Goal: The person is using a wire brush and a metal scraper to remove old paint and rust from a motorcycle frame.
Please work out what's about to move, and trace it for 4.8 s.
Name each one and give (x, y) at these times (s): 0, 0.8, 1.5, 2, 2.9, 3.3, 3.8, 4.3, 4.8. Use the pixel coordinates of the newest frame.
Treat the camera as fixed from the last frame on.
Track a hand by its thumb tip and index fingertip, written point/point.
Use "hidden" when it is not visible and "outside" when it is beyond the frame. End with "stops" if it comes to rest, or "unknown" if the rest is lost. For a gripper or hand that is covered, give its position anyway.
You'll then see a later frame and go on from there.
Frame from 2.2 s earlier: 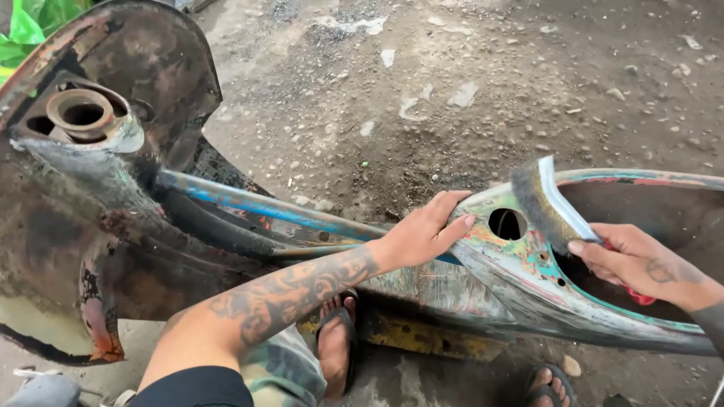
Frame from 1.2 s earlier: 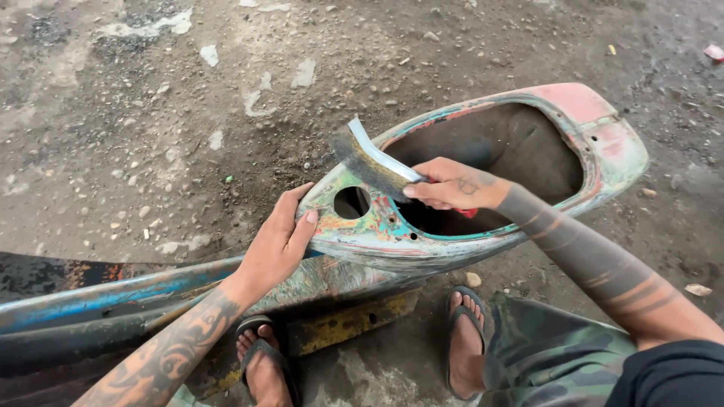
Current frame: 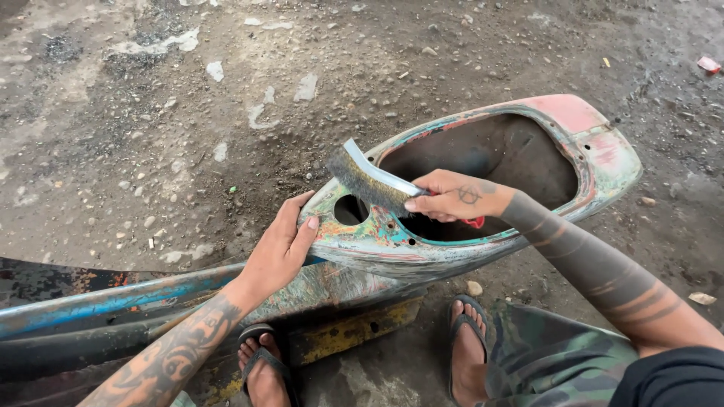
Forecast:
wire brush with red handle: (390, 188) (392, 188) (386, 172) (386, 170) (404, 140) (434, 125) (436, 121) (431, 118) (422, 122)
right hand: (411, 205)/(429, 213) (409, 206)/(429, 215) (401, 185)/(419, 198) (406, 189)/(421, 201) (413, 162)/(434, 168) (434, 150)/(450, 157) (441, 146)/(457, 154) (434, 145)/(448, 152) (424, 149)/(438, 156)

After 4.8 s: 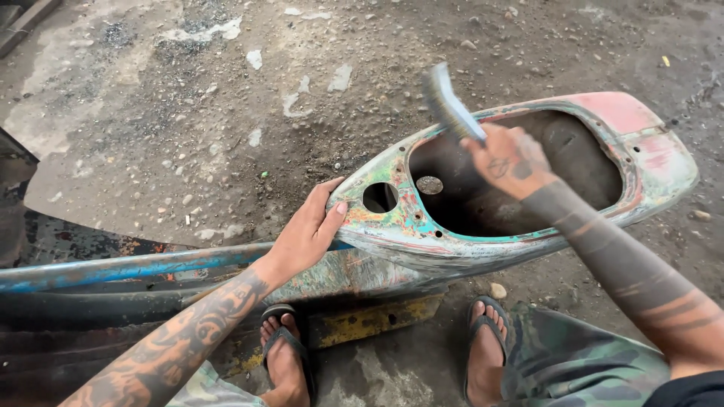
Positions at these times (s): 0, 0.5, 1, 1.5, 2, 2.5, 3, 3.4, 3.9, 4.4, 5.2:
wire brush with red handle: (460, 114) (459, 114) (452, 113) (425, 130) (438, 123) (450, 119) (467, 113) (448, 123) (450, 119) (436, 131) (419, 149)
right hand: (460, 143)/(474, 150) (465, 142)/(480, 150) (456, 141)/(469, 150) (436, 156)/(451, 162) (447, 148)/(460, 155) (455, 143)/(463, 151) (461, 139)/(471, 156) (452, 143)/(460, 162) (452, 141)/(461, 158) (437, 151)/(446, 164) (427, 170)/(436, 176)

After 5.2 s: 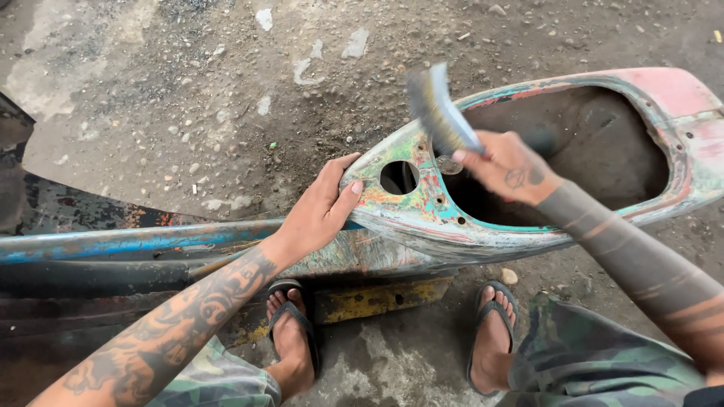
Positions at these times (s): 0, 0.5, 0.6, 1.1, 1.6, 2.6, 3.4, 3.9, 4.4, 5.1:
wire brush with red handle: (449, 128) (457, 116) (466, 107) (457, 113) (455, 118) (458, 118) (462, 110) (457, 116) (462, 110) (461, 111)
right hand: (457, 151)/(466, 159) (462, 137)/(479, 153) (473, 128)/(488, 146) (463, 137)/(477, 148) (462, 139)/(478, 157) (464, 146)/(476, 166) (475, 132)/(491, 153) (467, 138)/(484, 159) (474, 132)/(485, 149) (471, 132)/(485, 150)

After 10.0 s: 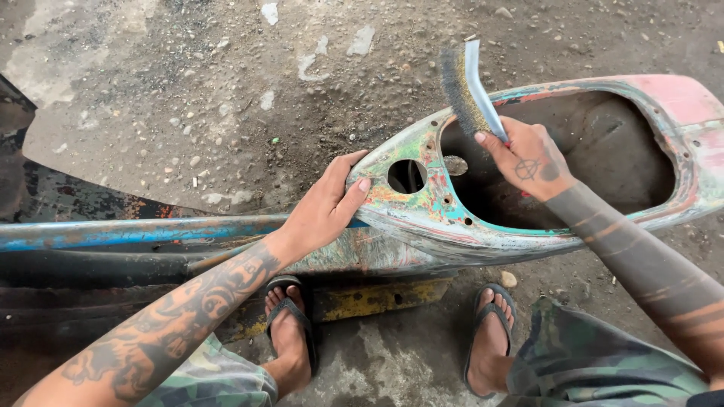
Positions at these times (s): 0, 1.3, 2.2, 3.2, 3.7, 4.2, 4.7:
wire brush with red handle: (476, 106) (470, 117) (469, 116) (484, 106) (460, 127) (471, 117) (493, 105)
right hand: (483, 128)/(500, 148) (475, 143)/(492, 154) (474, 140)/(487, 156) (487, 126)/(501, 148) (469, 147)/(484, 165) (478, 141)/(491, 153) (499, 136)/(507, 143)

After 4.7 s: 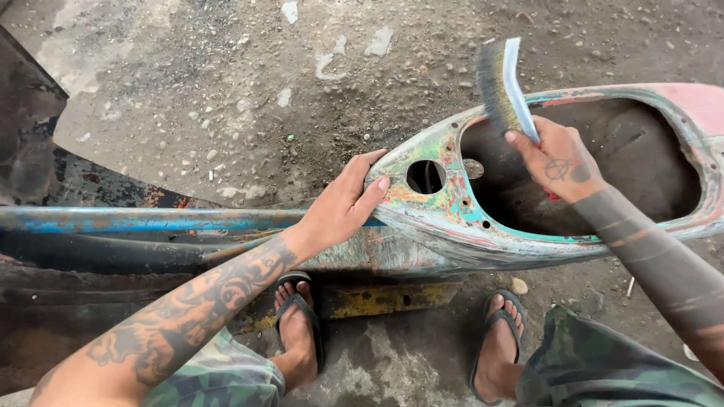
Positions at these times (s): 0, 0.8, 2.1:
wire brush with red handle: (510, 107) (477, 136) (507, 120)
right hand: (516, 138)/(523, 145) (483, 162)/(503, 171) (517, 152)/(523, 148)

